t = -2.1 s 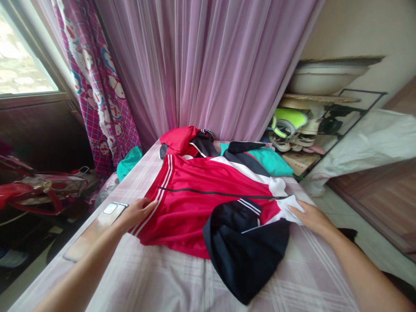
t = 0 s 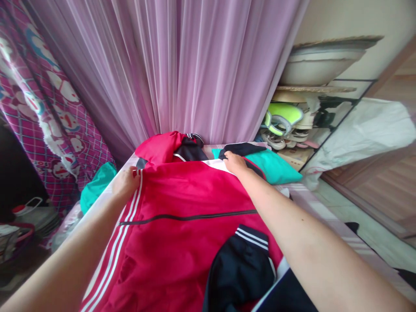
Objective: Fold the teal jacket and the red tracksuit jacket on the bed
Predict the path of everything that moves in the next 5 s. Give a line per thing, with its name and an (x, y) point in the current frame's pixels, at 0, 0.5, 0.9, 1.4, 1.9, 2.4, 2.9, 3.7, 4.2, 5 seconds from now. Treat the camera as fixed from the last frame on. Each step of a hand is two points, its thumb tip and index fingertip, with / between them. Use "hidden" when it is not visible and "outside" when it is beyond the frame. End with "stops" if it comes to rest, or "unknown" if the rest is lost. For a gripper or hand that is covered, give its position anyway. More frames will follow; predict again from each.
red tracksuit jacket with navy sleeves: (198, 224) (202, 226) (206, 232) (219, 244) (233, 247) (222, 246) (213, 255) (216, 256) (220, 249) (228, 249)
left hand: (139, 172)/(136, 169) (156, 204)/(154, 195) (194, 272)/(222, 266) (188, 244)/(197, 235) (238, 159)/(252, 140) outside outside (94, 300)/(104, 279) (110, 295)/(115, 271) (119, 275)/(122, 275)
right hand: (227, 158)/(225, 155) (249, 204)/(243, 199) (305, 237)/(285, 232) (347, 287)/(329, 277) (348, 287)/(348, 294) outside/(256, 311) outside (318, 240)/(315, 225) (323, 230)/(322, 230) (317, 236)/(319, 236)

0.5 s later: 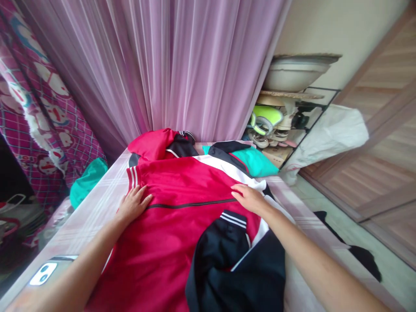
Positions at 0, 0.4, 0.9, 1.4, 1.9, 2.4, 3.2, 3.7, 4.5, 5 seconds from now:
red tracksuit jacket with navy sleeves: (192, 212) (195, 215) (205, 222) (216, 224) (208, 223) (199, 229) (202, 233) (206, 228) (213, 228) (216, 228)
left hand: (150, 195)/(147, 187) (184, 247)/(207, 240) (179, 220)/(187, 214) (221, 150)/(232, 135) (144, 290)/(151, 284) (106, 304)/(118, 299) (95, 273)/(102, 258) (109, 269)/(111, 252) (116, 253)/(119, 255) (128, 251)/(120, 260)
right hand: (233, 192)/(229, 188) (275, 216)/(261, 213) (302, 250)/(290, 245) (303, 250)/(303, 256) (245, 274)/(232, 267) (249, 299)/(258, 302) (283, 216)/(283, 206) (289, 210)/(289, 210) (285, 215)/(287, 215) (285, 213)/(286, 212)

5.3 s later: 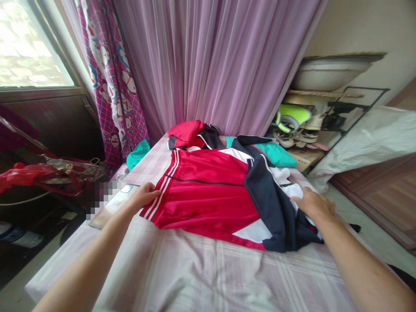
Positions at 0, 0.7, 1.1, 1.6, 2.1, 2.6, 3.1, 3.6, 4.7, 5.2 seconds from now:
red tracksuit jacket with navy sleeves: (228, 192) (221, 194) (215, 192) (210, 190) (214, 189) (215, 188) (216, 187) (213, 185) (214, 184) (216, 189)
left hand: (161, 191)/(156, 193) (165, 178)/(164, 177) (165, 176)/(164, 177) (164, 173)/(163, 174) (165, 173)/(164, 174) (166, 174)/(164, 174) (166, 175)/(165, 172) (167, 176)/(169, 172) (164, 177)/(167, 179) (165, 175)/(167, 178)
right hand: (293, 194)/(300, 190) (214, 160)/(212, 161) (202, 156)/(203, 154) (206, 147)/(206, 149) (216, 158)/(218, 155) (219, 150)/(220, 152) (224, 150)/(225, 152) (187, 147)/(186, 145) (188, 165)/(186, 160) (203, 172)/(201, 167)

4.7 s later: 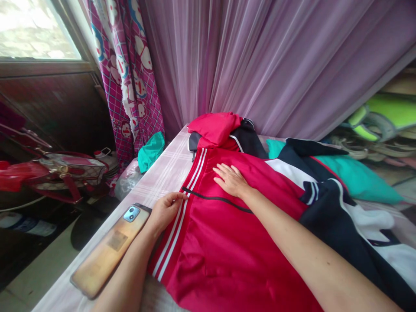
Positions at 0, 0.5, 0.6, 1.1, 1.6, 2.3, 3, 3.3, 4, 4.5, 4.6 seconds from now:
red tracksuit jacket with navy sleeves: (257, 221) (262, 232) (262, 227) (282, 246) (292, 252) (302, 265) (292, 256) (289, 247) (285, 240) (281, 235) (282, 237)
left hand: (183, 199)/(186, 199) (184, 198)/(187, 198) (186, 198)/(187, 199) (188, 225)/(185, 208) (184, 296)/(197, 281) (158, 282)/(168, 280) (237, 281)/(234, 251) (234, 286)/(231, 247) stops
right hand: (215, 178)/(211, 170) (237, 195)/(232, 183) (241, 197)/(237, 185) (279, 294)/(276, 303) outside outside (261, 283)/(254, 246) (252, 296)/(247, 254) (341, 214)/(351, 194) (340, 210)/(336, 210) (377, 215)/(363, 212)

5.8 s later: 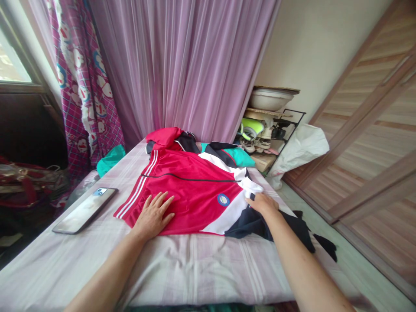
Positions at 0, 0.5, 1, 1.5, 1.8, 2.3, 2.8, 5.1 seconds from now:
left hand: (173, 213)/(174, 198) (173, 214)/(176, 203) (167, 217)/(170, 205) (131, 218)/(139, 209) (120, 224)/(135, 211) (131, 215)/(133, 211) (131, 213)/(131, 211) (153, 164)/(148, 169)
right hand: (245, 198)/(251, 200) (258, 204)/(256, 200) (221, 196)/(222, 188) (216, 210)/(212, 209) (233, 221)/(229, 218) (251, 223)/(246, 221) (249, 218)/(250, 219) (220, 158)/(218, 154)

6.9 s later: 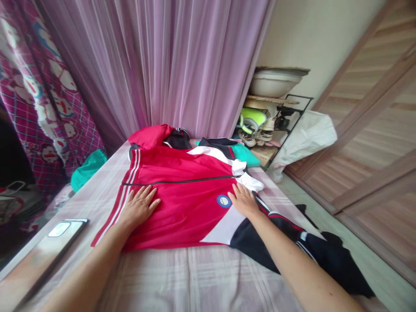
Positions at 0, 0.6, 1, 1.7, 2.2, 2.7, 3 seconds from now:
red tracksuit jacket with navy sleeves: (188, 189) (192, 196) (192, 197) (194, 196) stops
left hand: (157, 200)/(156, 189) (143, 240)/(145, 237) (138, 249)/(143, 240) (117, 249)/(123, 242) (119, 242)/(122, 232) (124, 231)/(130, 227) (123, 233)/(128, 229)
right hand: (227, 194)/(230, 185) (215, 240)/(216, 242) (222, 244)/(221, 247) (220, 230)/(219, 232) (223, 225)/(222, 226) stops

